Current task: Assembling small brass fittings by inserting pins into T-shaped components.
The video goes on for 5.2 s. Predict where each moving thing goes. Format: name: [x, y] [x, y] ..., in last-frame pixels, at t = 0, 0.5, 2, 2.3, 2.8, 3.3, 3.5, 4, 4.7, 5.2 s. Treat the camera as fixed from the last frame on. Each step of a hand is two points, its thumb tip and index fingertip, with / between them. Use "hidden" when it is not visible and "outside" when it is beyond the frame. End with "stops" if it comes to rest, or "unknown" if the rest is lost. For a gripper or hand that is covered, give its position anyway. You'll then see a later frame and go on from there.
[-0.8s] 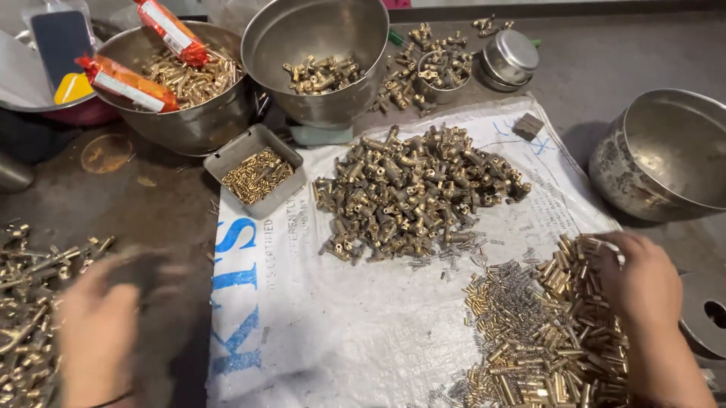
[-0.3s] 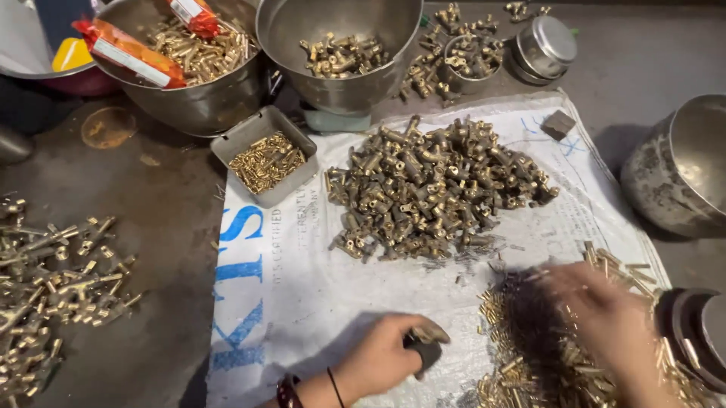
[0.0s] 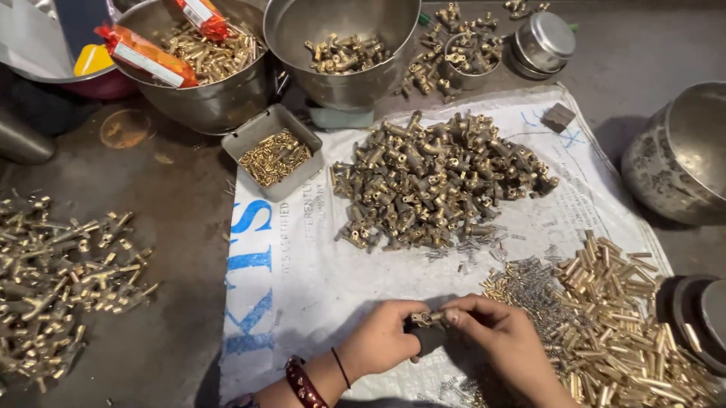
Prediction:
brass T-shaped fitting: [429, 320] hidden [408, 320] [405, 322] [399, 326] [415, 313] [412, 319] [409, 315] [422, 326] [418, 332]
left hand: [430, 340]/[434, 336] [436, 328]/[436, 343] [414, 285]/[421, 302] [416, 298]/[418, 327] [404, 293]/[418, 303] [424, 323]/[432, 313] [427, 339]/[428, 320] [430, 328]/[436, 319] [429, 347]/[432, 338] [425, 350]/[431, 345]
right hand: [453, 320]/[445, 315] [439, 346]/[442, 331] [430, 323]/[429, 311] [435, 272]/[447, 254] [418, 322]/[420, 307] [493, 272]/[490, 258] [432, 327]/[435, 316] [599, 238]/[602, 235] [443, 321]/[438, 305] [438, 334]/[437, 319]

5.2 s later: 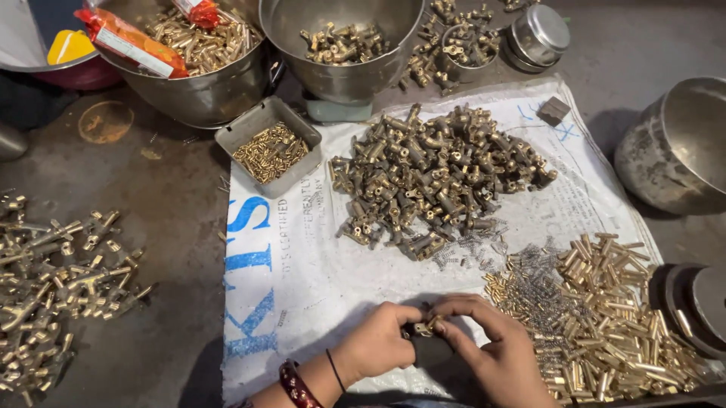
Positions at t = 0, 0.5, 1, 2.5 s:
brass T-shaped fitting: [423, 329] [403, 330] [396, 323] [404, 327]
left hand: [431, 346]/[435, 341] [415, 302]/[422, 325] [402, 281]/[413, 317] [431, 337]/[436, 326]
right hand: [444, 330]/[442, 315] [504, 246]/[504, 236] [434, 314]/[431, 301] [467, 268]/[473, 252]

